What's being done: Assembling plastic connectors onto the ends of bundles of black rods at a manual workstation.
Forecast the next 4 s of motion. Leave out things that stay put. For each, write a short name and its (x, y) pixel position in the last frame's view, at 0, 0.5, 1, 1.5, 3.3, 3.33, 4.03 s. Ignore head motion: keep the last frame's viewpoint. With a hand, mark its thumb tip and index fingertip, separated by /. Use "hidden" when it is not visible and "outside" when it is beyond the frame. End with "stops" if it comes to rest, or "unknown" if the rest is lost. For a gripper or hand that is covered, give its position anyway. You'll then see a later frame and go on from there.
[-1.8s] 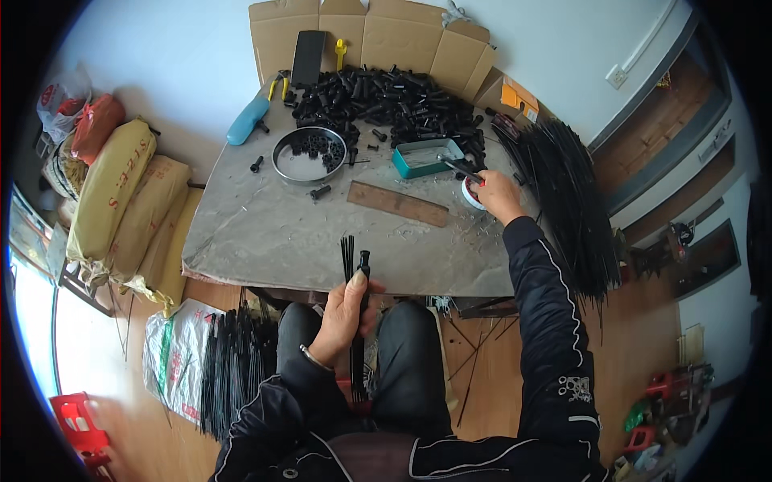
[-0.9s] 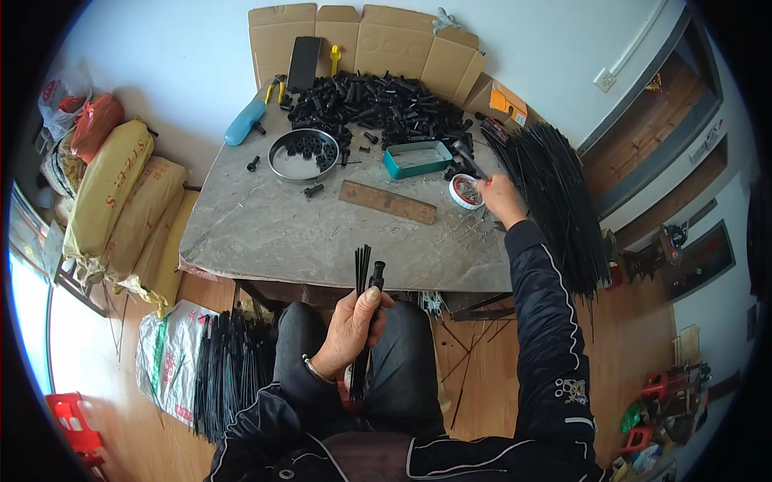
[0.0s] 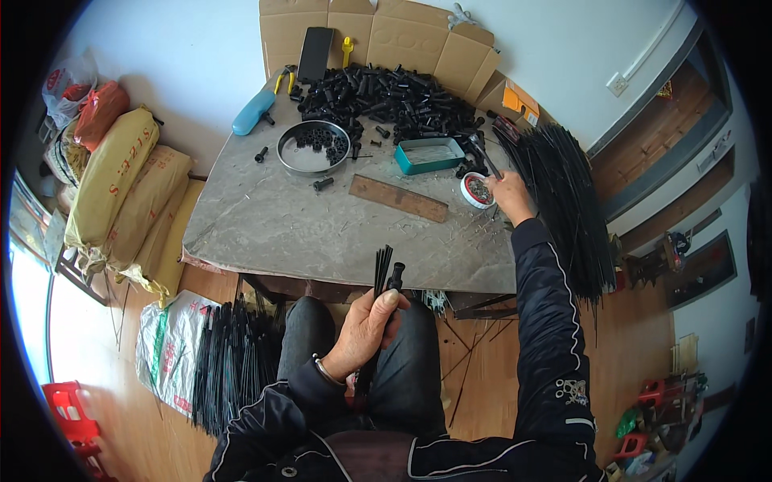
red-handled end-cutting pincers: (492, 169) (457, 253) (447, 295) (457, 299) (416, 322) (415, 322) (419, 379)
bundle of black rods with connector: (375, 323) (374, 329) (382, 346) (373, 344) (361, 341) (361, 341) (336, 337)
left hand: (391, 290)/(404, 310) (391, 295)/(408, 296) (400, 315)/(409, 320) (392, 309)/(404, 306) (373, 302)/(390, 298) (373, 301)/(390, 297) (336, 286)/(374, 314)
right hand: (487, 179)/(495, 182) (428, 260)/(422, 260) (406, 304)/(402, 300) (425, 296)/(417, 305) (393, 312)/(384, 316) (392, 313)/(383, 317) (410, 387)/(400, 376)

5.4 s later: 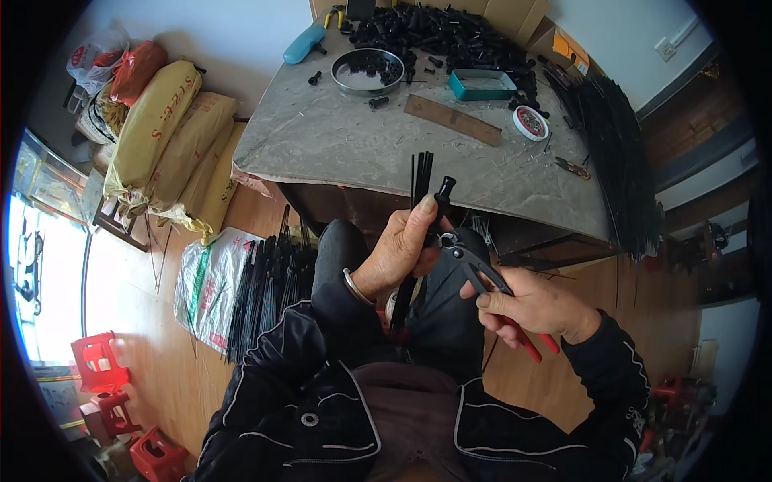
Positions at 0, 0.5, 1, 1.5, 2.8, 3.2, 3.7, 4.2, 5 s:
red-handled end-cutting pincers: (495, 289) (484, 220) (500, 177) stops
bundle of black rods with connector: (414, 247) (411, 237) (291, 177) (498, 255) (437, 267) (418, 256) (423, 236) (424, 237) (423, 259)
small black plastic ring connector: hidden hidden hidden hidden hidden hidden hidden (435, 169) (435, 185)
left hand: (427, 195)/(447, 238) (429, 182)/(433, 203) (202, 108)/(242, 125) (420, 250)/(436, 265) (463, 206)/(454, 226) (428, 151)/(437, 169) (379, 85)/(384, 79) (429, 155)/(443, 163) (426, 172)/(442, 180)
right hand: (481, 301)/(469, 297) (476, 233)/(488, 218) (457, 232)/(466, 224) (529, 241)/(513, 245) (443, 239)/(449, 240) (430, 229)/(427, 225) (429, 222)/(425, 220) (426, 213)/(424, 216) (421, 231)/(418, 230)

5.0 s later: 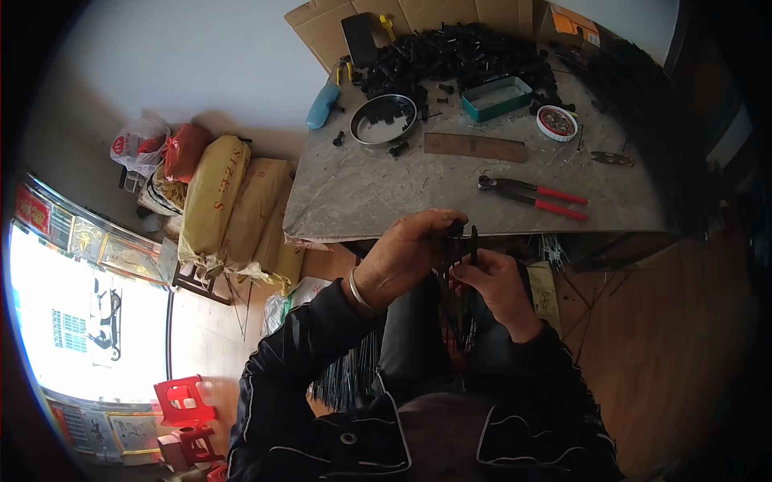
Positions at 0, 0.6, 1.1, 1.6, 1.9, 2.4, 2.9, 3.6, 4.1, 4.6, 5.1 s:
bundle of black rods with connector: (457, 299) (455, 300) (460, 300) (464, 303) (469, 316) (471, 319) (464, 306) (455, 316) (448, 320) (452, 321) (454, 329)
small black plastic ring connector: (455, 227) (452, 229) (459, 227) (461, 234) (465, 268) (471, 279) (463, 226) (445, 237) (435, 242) (429, 250) (436, 262)
left hand: (442, 217)/(462, 219) (442, 217)/(463, 220) (460, 235)/(466, 216) (460, 245)/(466, 223) (459, 285)/(474, 254) (459, 289)/(475, 267) (470, 236)/(456, 217) (455, 245)/(450, 228) (447, 250)/(440, 233) (444, 257)/(439, 237) (453, 266)/(448, 250)
right hand: (455, 271)/(454, 270) (451, 270)/(451, 271) (457, 264)/(456, 265) (466, 260)/(465, 266) (462, 289)/(463, 293) (459, 301)/(463, 303) (458, 261)/(465, 271) (442, 272)/(456, 281) (437, 278)/(453, 284) (441, 279)/(457, 291) (443, 290)/(461, 296)

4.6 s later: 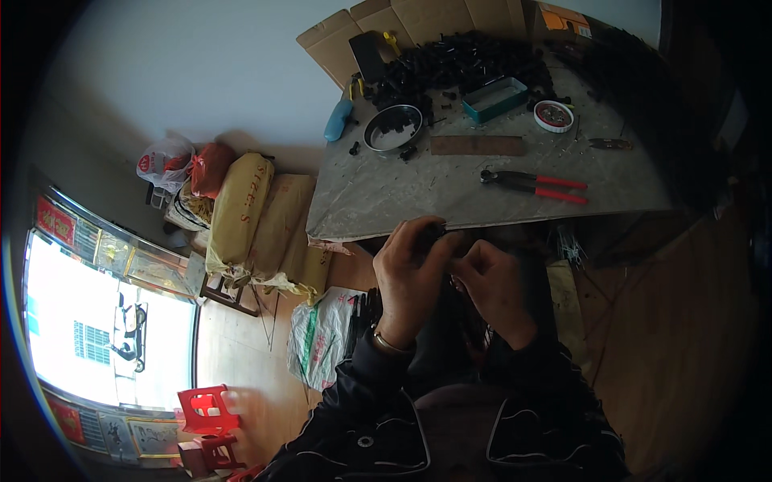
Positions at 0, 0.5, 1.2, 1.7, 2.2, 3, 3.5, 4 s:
red-handled end-cutting pincers: (533, 184) (533, 184) (533, 184) (533, 184) (533, 184) (528, 185) (509, 236) (494, 275)
bundle of black rods with connector: (458, 301) (459, 307) (463, 305) (452, 297) (445, 292) (433, 305) stops
left hand: (445, 240)/(440, 222) (453, 246)/(448, 232) (457, 247)/(461, 236) (440, 231)/(449, 232) (407, 225)/(440, 238) (397, 228)/(444, 246) (411, 217)/(454, 238) (413, 221)/(454, 239)
right hand: (447, 263)/(462, 274) (448, 271)/(467, 279) (464, 270)/(467, 279) (475, 255)/(480, 262) (448, 236)/(459, 239) (534, 189)/(543, 182) (523, 236)/(526, 218) (503, 293)/(504, 266)

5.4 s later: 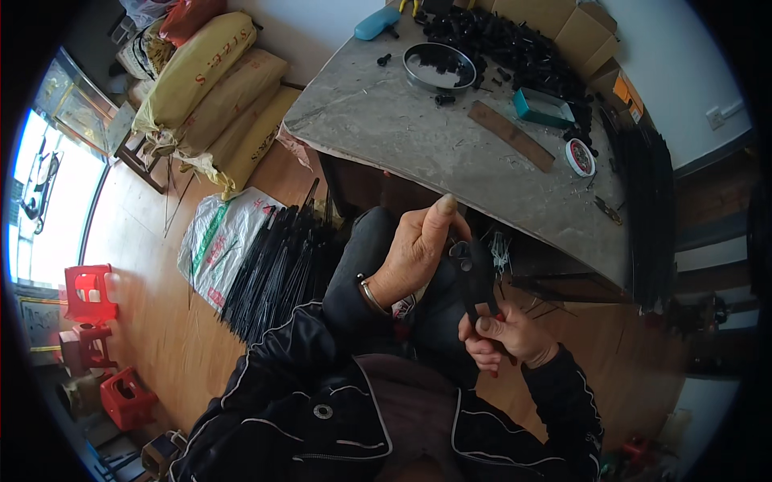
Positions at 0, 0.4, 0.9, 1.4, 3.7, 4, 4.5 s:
red-handled end-cutting pincers: (480, 301) (486, 301) (475, 301) (588, 161) (482, 222) (478, 220) (476, 216)
bundle of black rods with connector: (422, 289) (427, 284) (430, 285) (440, 254) (423, 273) (418, 272) (416, 263)
left hand: (447, 196)/(465, 235) (456, 196)/(474, 242) (463, 198)/(472, 251) (433, 181)/(462, 221) (431, 217)/(452, 199) (425, 215)/(450, 203) (430, 207)/(455, 199)
right hand: (476, 317)/(463, 331) (482, 313)/(463, 316) (471, 305)/(469, 336) (581, 168)/(586, 165) (456, 221)/(446, 226) (453, 220)/(442, 226) (455, 214)/(447, 219)

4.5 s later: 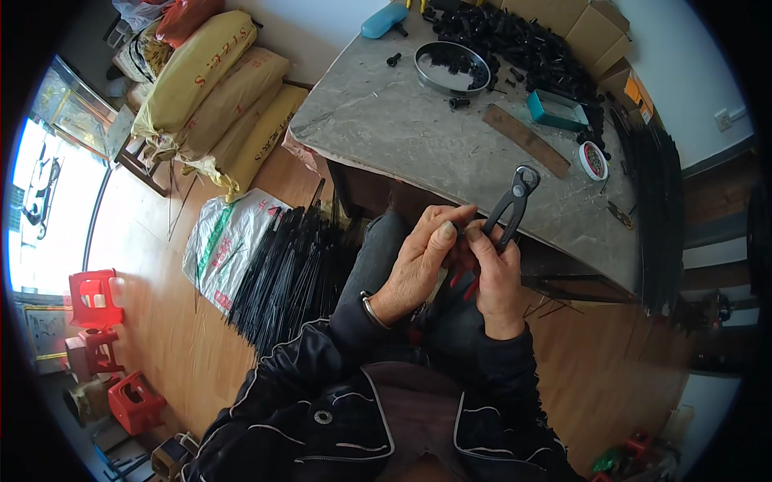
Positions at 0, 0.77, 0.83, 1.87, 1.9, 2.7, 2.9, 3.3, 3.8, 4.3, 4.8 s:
red-handled end-cutting pincers: (497, 233) (473, 299) (475, 304) (498, 297) (497, 295) (536, 194) (556, 206) stops
bundle of black rods with connector: (437, 284) (404, 283) (406, 284) (435, 301) (434, 301) (279, 262) (294, 258) (295, 258) (312, 238) hidden hidden
bundle of black rods: hidden hidden hidden hidden hidden hidden hidden (646, 203) (654, 175) (670, 100) (615, 1)
left hand: (450, 223)/(473, 212) (414, 186)/(451, 232) (417, 189)/(453, 236) (458, 210)/(474, 260) (454, 206)/(473, 251) (303, 234)/(302, 223) (321, 244)/(303, 231) (322, 242)/(306, 223) (347, 225)/(343, 211) (656, 263)/(645, 257) unknown
right hand: (474, 228)/(465, 233) (469, 298)/(453, 271) (466, 308)/(449, 285) (491, 316)/(490, 309) (491, 306)/(492, 297) (556, 203)/(564, 189) (626, 212)/(633, 205) (646, 213)/(652, 216) (667, 203)/(670, 210) (688, 168)/(696, 171) (578, 113)/(568, 123)

